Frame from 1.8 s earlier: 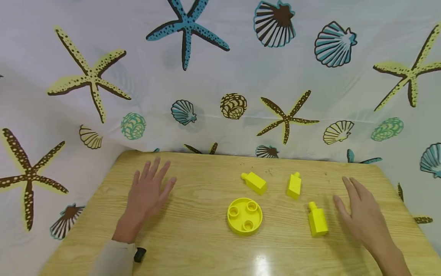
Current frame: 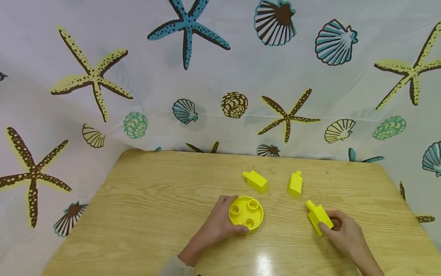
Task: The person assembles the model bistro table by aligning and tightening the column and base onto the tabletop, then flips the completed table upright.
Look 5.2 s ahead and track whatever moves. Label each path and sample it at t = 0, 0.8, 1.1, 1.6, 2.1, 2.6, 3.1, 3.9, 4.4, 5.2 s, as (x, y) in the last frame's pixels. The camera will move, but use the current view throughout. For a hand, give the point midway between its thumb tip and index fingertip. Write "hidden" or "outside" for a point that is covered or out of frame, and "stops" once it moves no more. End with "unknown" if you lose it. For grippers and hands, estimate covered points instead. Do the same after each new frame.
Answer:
yellow square table leg: (320, 219) (305, 199) (299, 191) (290, 185) (278, 190) (265, 199) (260, 205) (258, 207) (255, 211) (256, 215)
right hand: (299, 209) (286, 192) (282, 184) (279, 177) (266, 181) (255, 188) (249, 192) (247, 196) (245, 199) (246, 201)

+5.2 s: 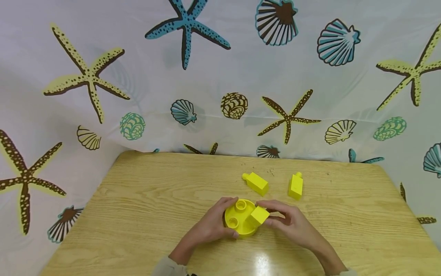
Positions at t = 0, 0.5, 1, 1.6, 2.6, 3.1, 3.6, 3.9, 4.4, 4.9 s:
right hand: (246, 204) (246, 208) (239, 207) (237, 207) (235, 200) (241, 200) (244, 200) (248, 204) (246, 206) (241, 208)

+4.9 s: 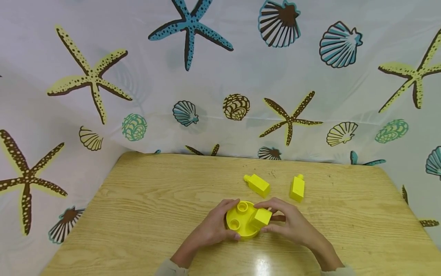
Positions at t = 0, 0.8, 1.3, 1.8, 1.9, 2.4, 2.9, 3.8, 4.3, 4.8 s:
yellow round tabletop with three sockets: (243, 219) (243, 219) (243, 219) (243, 219) (243, 219) (244, 219) (243, 217) (247, 209) stops
yellow square table leg: (260, 219) (260, 219) (260, 219) (260, 218) (260, 218) (260, 218) (260, 217) (244, 213) (239, 211) (234, 205)
right hand: (243, 210) (243, 212) (242, 210) (242, 210) (241, 209) (261, 189) (280, 180) (281, 182) (276, 181) (271, 181)

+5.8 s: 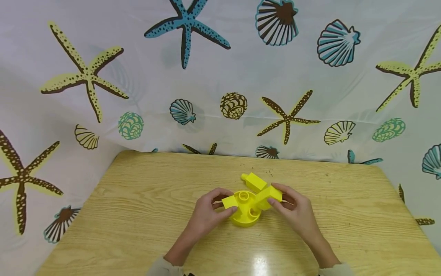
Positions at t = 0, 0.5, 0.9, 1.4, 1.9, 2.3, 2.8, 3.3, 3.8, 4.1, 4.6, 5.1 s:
yellow square table leg: (267, 198) (262, 203) (260, 204) (259, 207) (258, 209) (256, 209) (254, 208) (252, 207) (253, 203) (254, 203) (256, 202) (259, 205)
right hand: (254, 187) (248, 192) (246, 195) (245, 197) (248, 197) (244, 201) (239, 198) (243, 199) (238, 195) (236, 194) (245, 192) (247, 195)

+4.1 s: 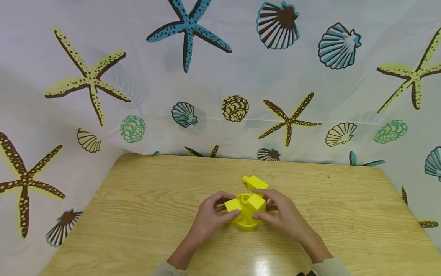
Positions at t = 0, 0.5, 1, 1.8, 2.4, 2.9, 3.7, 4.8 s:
yellow square table leg: (234, 209) (235, 208) (234, 209) (234, 209) (234, 209) (234, 209) (233, 206) (234, 189)
yellow square table leg: (256, 205) (258, 204) (261, 207) (262, 210) (262, 210) (262, 211) (264, 211) (248, 212)
yellow square table leg: (256, 184) (256, 184) (256, 184) (256, 184) (256, 184) (256, 184) (256, 184) (269, 182)
left hand: (225, 198) (225, 198) (225, 198) (225, 198) (224, 199) (224, 199) (248, 206) (234, 203)
right hand: (238, 197) (246, 194) (249, 197) (245, 202) (244, 203) (244, 203) (252, 180) (258, 178)

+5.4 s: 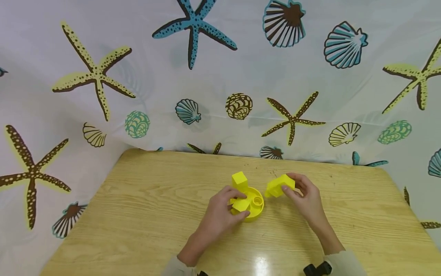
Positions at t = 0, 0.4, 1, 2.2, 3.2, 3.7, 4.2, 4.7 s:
yellow square table leg: (240, 183) (245, 186) (249, 187) stops
yellow square table leg: (241, 206) (234, 203) stops
yellow square table leg: (280, 186) (279, 189) (263, 200) (260, 205) (257, 208) (254, 209) stops
left hand: (234, 199) (224, 193) stops
right hand: (267, 176) (266, 179) (251, 188) (245, 195) (245, 198) (239, 199) stops

